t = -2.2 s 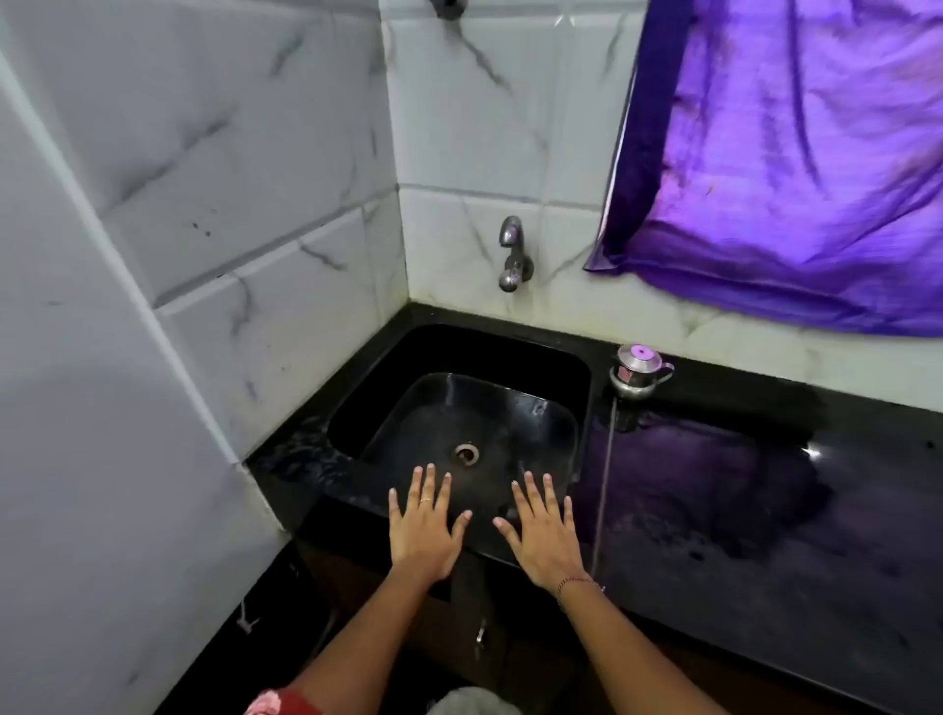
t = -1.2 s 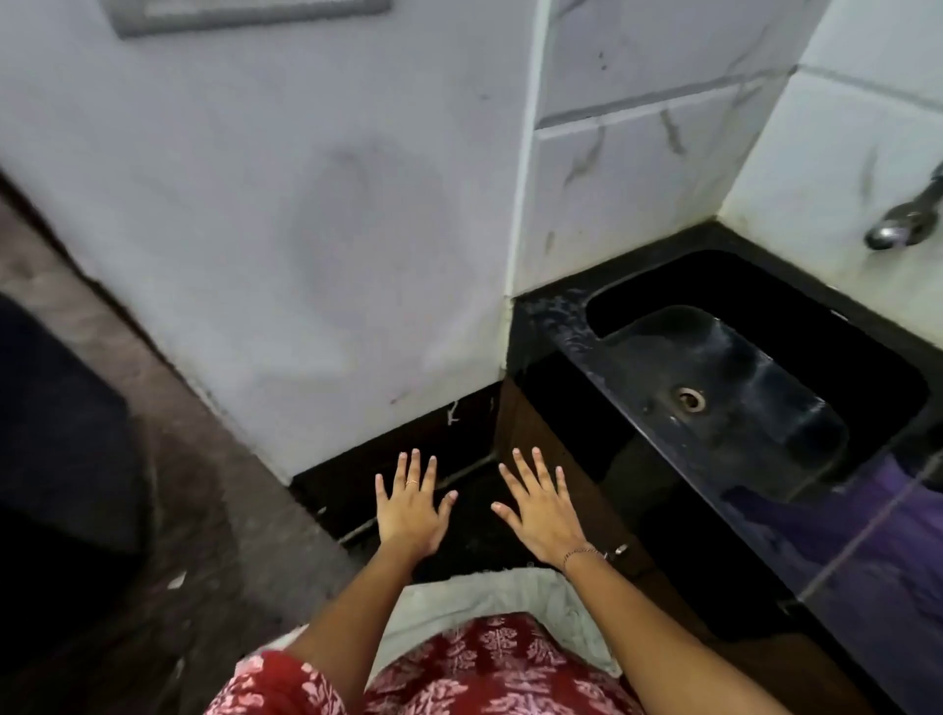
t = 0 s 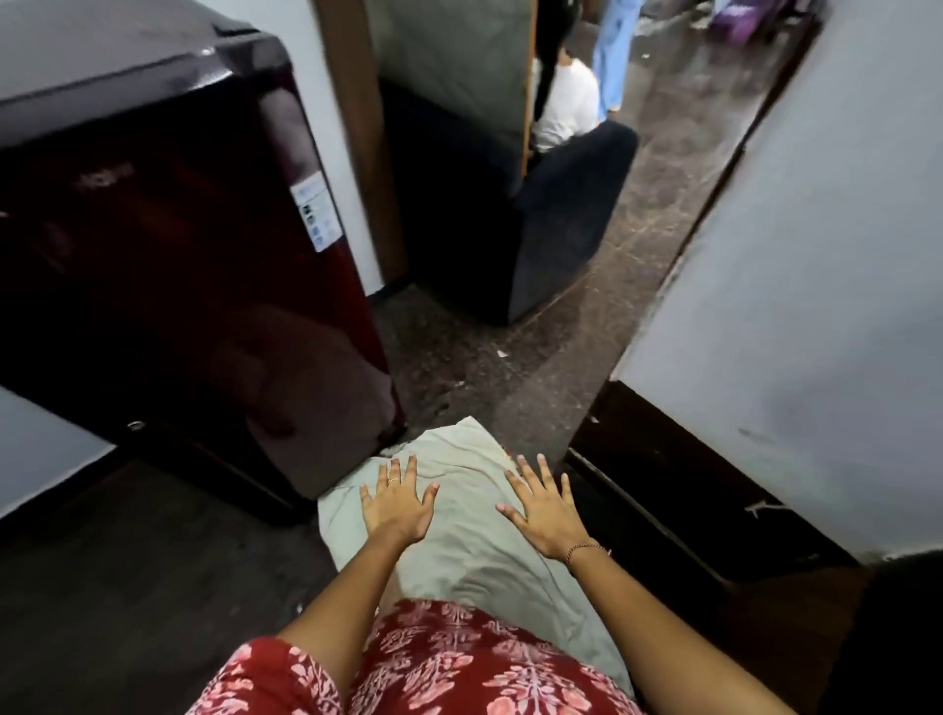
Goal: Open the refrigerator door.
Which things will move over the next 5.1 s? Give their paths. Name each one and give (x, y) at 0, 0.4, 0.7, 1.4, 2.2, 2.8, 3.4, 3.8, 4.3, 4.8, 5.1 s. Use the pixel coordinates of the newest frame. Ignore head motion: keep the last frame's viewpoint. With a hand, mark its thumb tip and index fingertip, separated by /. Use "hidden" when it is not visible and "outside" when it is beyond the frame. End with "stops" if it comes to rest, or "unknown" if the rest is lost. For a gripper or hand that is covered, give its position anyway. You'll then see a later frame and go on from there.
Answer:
maroon refrigerator door: (199, 295) (199, 295) (199, 295) (199, 295) (195, 252) (209, 265) (246, 303) (242, 330) (316, 347) (401, 339) (424, 335)
left hand: (433, 480)/(407, 452) (326, 445)/(297, 429) (232, 452)/(200, 448) outside outside outside (91, 365)/outside (55, 404)/outside (140, 429)/(218, 392) (408, 201)/(421, 166) (471, 188)/(480, 153)
right hand: (504, 501)/(508, 463) (388, 441)/(405, 414) (287, 411)/(297, 387) (20, 372)/(37, 369) outside outside (123, 468)/(127, 460) (144, 416)/(152, 340) (153, 329)/(211, 308) (439, 246)/(418, 215) (521, 201)/(489, 180)

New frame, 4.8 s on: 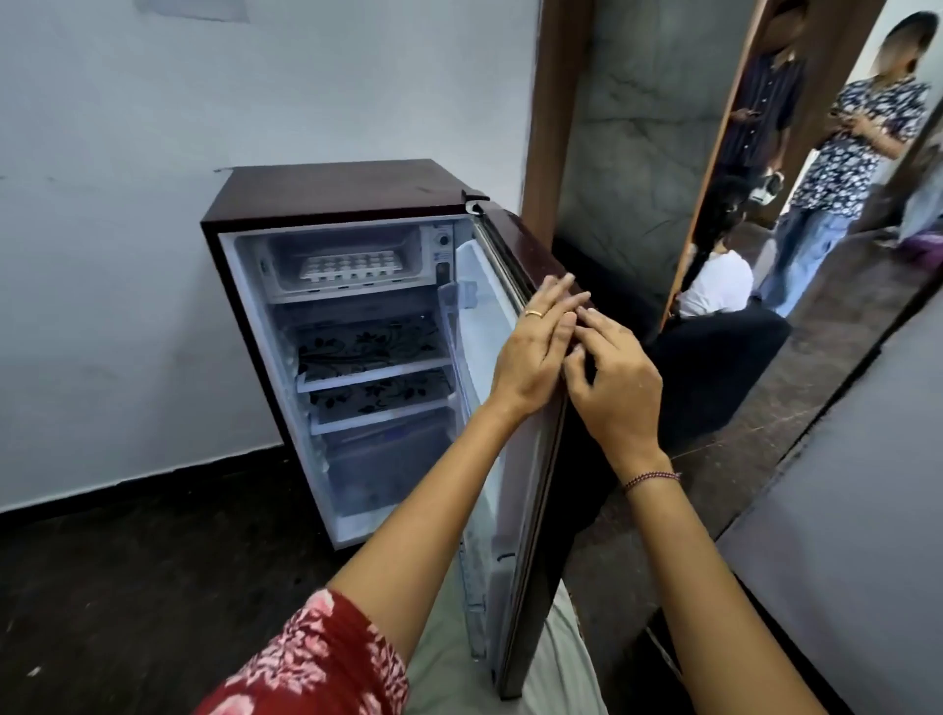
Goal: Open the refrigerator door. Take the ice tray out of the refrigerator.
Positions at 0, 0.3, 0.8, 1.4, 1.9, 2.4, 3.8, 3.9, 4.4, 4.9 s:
maroon refrigerator door: (516, 427) (539, 432) (549, 429) (575, 397) stops
white ice tray: (352, 265) (352, 265) (352, 265) (352, 265) (352, 265) (352, 265) (355, 264) (356, 264) (353, 268) (356, 292)
left hand: (567, 312)/(582, 294) (614, 315)/(627, 296) (617, 330)/(620, 299) (453, 387)/(447, 367) (386, 392)/(381, 381) (334, 400)/(329, 393) (321, 256)/(305, 252) (320, 260)/(311, 261) (316, 268)/(303, 267) (313, 291)/(305, 288)
right hand: (580, 344)/(571, 322) (650, 332)/(629, 314) (667, 331)/(651, 317) (500, 400)/(492, 394) (435, 409)/(430, 412) (398, 415)/(397, 419) (391, 245)/(403, 250) (391, 248)/(399, 255) (394, 256)/(395, 254) (400, 283)/(410, 283)

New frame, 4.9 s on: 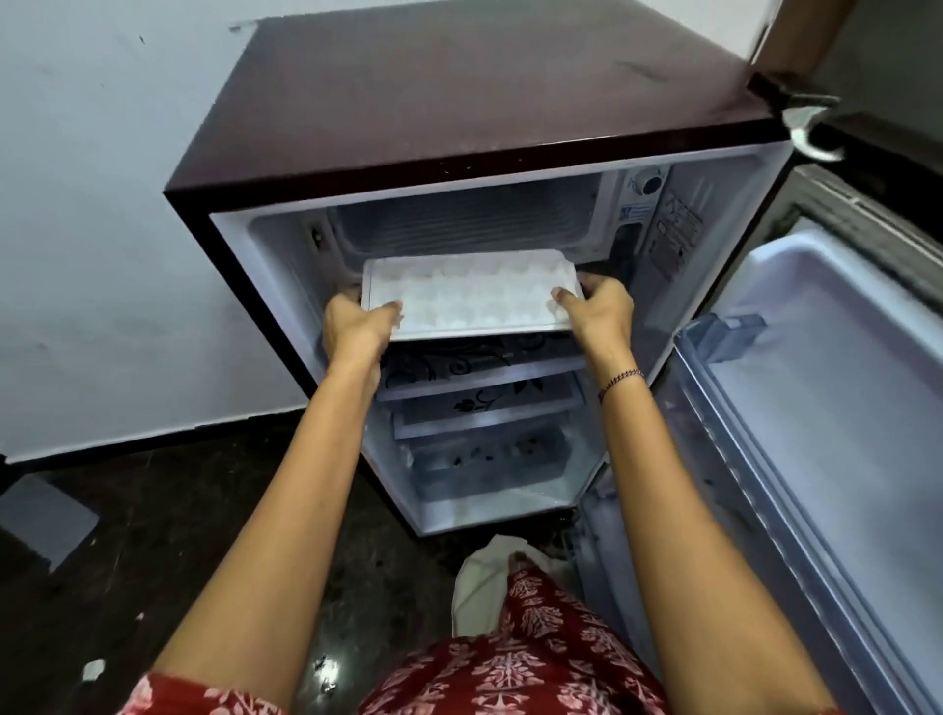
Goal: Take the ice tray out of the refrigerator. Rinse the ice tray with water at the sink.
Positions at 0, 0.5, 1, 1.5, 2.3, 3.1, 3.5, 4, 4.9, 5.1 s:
white ice tray: (470, 293) (478, 416) (482, 601) outside outside hidden hidden hidden hidden hidden
left hand: (398, 302)/(383, 294) (373, 425)/(355, 402) (338, 616)/(322, 581) outside outside outside unknown
right hand: (557, 285)/(570, 278) (601, 396)/(609, 376) (626, 562)/(616, 538) outside outside unknown

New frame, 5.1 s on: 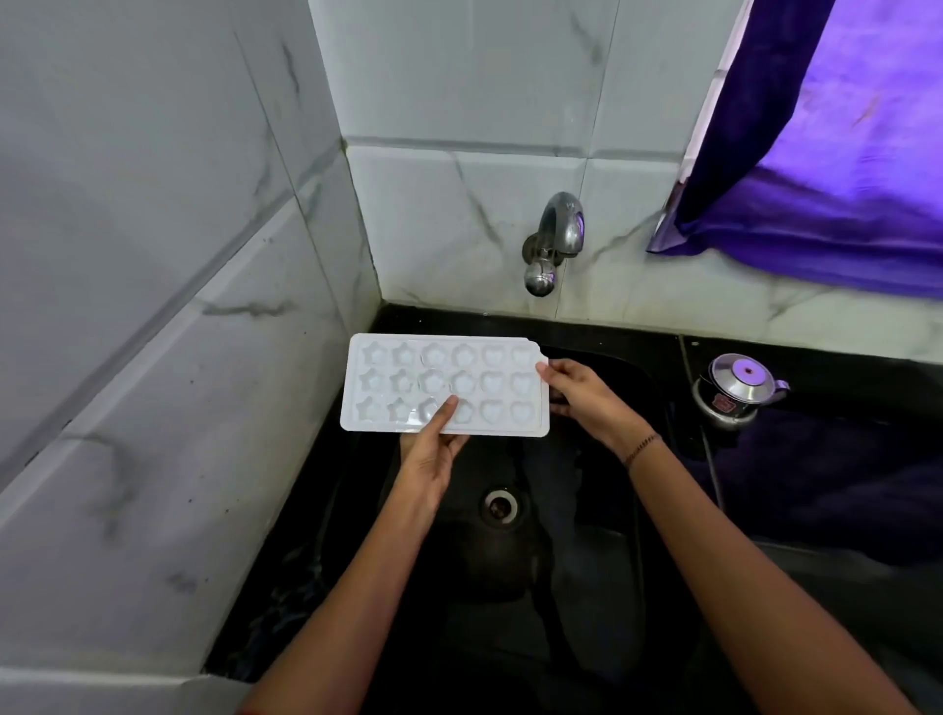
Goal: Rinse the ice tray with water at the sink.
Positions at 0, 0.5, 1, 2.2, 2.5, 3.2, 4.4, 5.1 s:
white ice tray: (445, 385) (468, 368) (470, 373) (471, 360) (470, 362) (468, 366) (466, 363) (475, 355)
left hand: (460, 402)/(436, 387) (478, 381)/(458, 367) (486, 387)/(466, 374) (486, 372)/(463, 360) (484, 375)/(462, 362) (482, 379)/(460, 365) (485, 375)/(461, 362) (488, 365)/(466, 352)
right hand: (535, 364)/(530, 367) (528, 259)/(530, 268) (526, 262)/(545, 269) (563, 266)/(564, 278) (534, 260)/(537, 268) (547, 284)/(560, 291) (543, 371)/(540, 357) (532, 401)/(548, 354)

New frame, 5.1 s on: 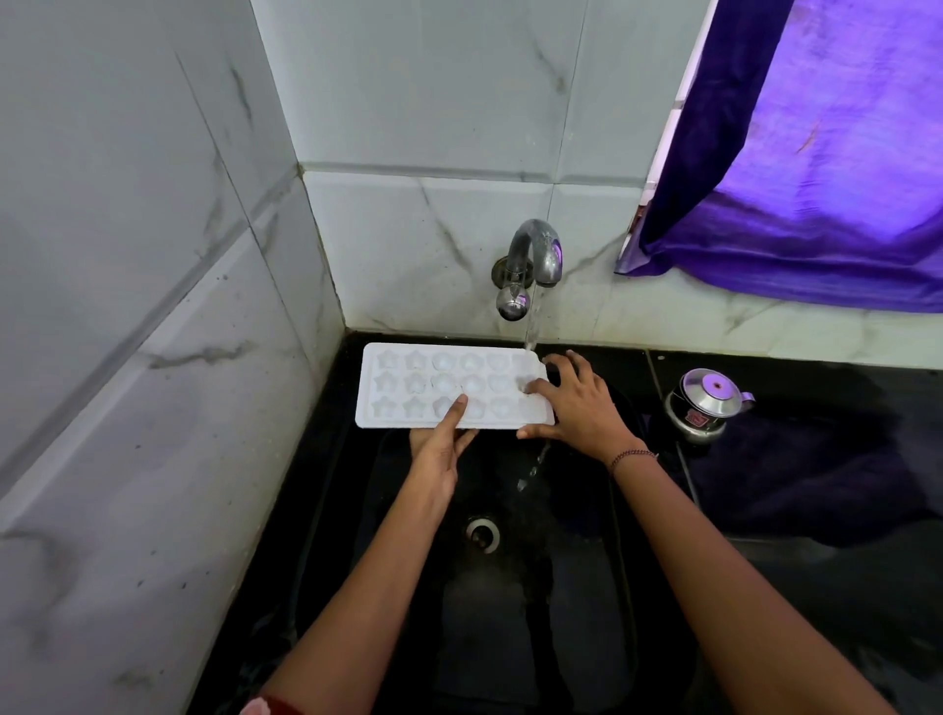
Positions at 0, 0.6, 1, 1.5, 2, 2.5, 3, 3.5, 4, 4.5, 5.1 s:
white ice tray: (454, 388) (446, 377) (449, 371) (459, 373) (448, 371) (468, 403) (471, 381) (474, 381) (474, 366) (497, 366) (512, 370)
left hand: (469, 398)/(444, 384) (472, 384)/(446, 377) (476, 382)/(453, 376) (480, 381)/(454, 375) (468, 393)/(440, 382) (475, 410)/(448, 395) (494, 417)/(471, 397) (491, 422)/(474, 395) (503, 405)/(482, 376) (521, 414)/(497, 375) (528, 417)/(514, 382)
right hand: (516, 432)/(528, 381) (532, 416)/(533, 372) (528, 383)/(527, 355) (529, 385)/(531, 364) (515, 433)/(521, 396) (516, 416)/(512, 405) (531, 382)/(512, 382) (539, 400)/(509, 381) (533, 394)/(509, 376) (539, 392)/(520, 378) (540, 398)/(519, 385)

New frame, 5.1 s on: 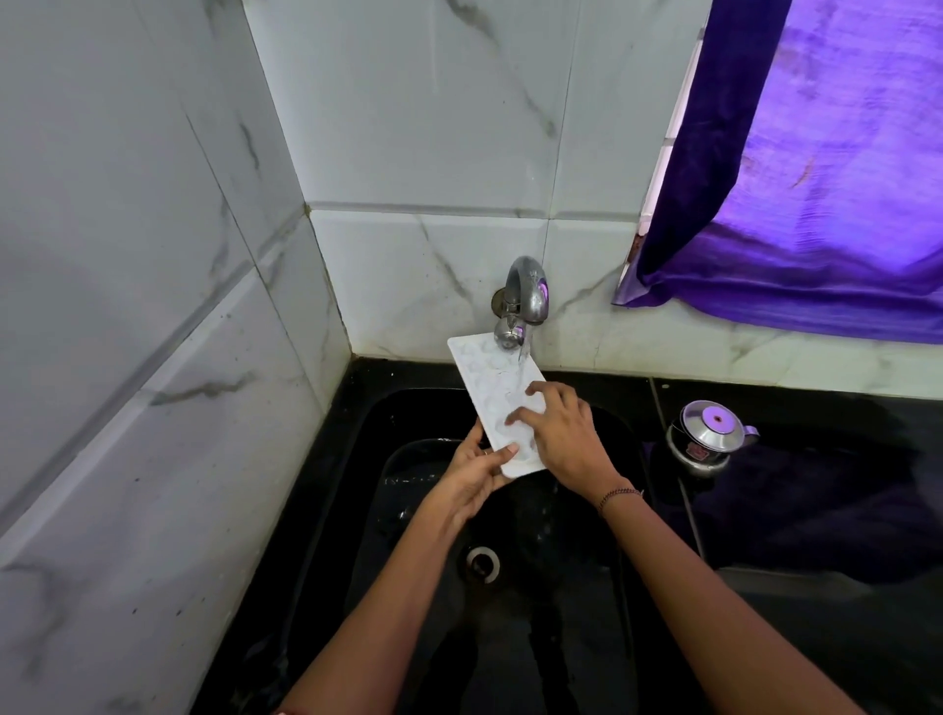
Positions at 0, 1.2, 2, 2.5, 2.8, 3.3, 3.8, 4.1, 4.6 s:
white ice tray: (505, 402) (510, 396) (472, 429) (474, 427) (485, 442) (490, 434) (502, 426) (512, 423) (522, 426)
left hand: (519, 451)/(507, 414) (517, 447)/(495, 408) (478, 465)/(456, 443) (481, 459)/(460, 446) (493, 468)/(477, 455) (493, 460)/(483, 446) (510, 452)/(502, 438) stops
right hand: (533, 431)/(512, 417) (529, 425)/(505, 415) (519, 459)/(515, 429) (521, 461)/(502, 431) (537, 466)/(517, 428) (534, 456)/(514, 417) (536, 431)/(515, 418) stops

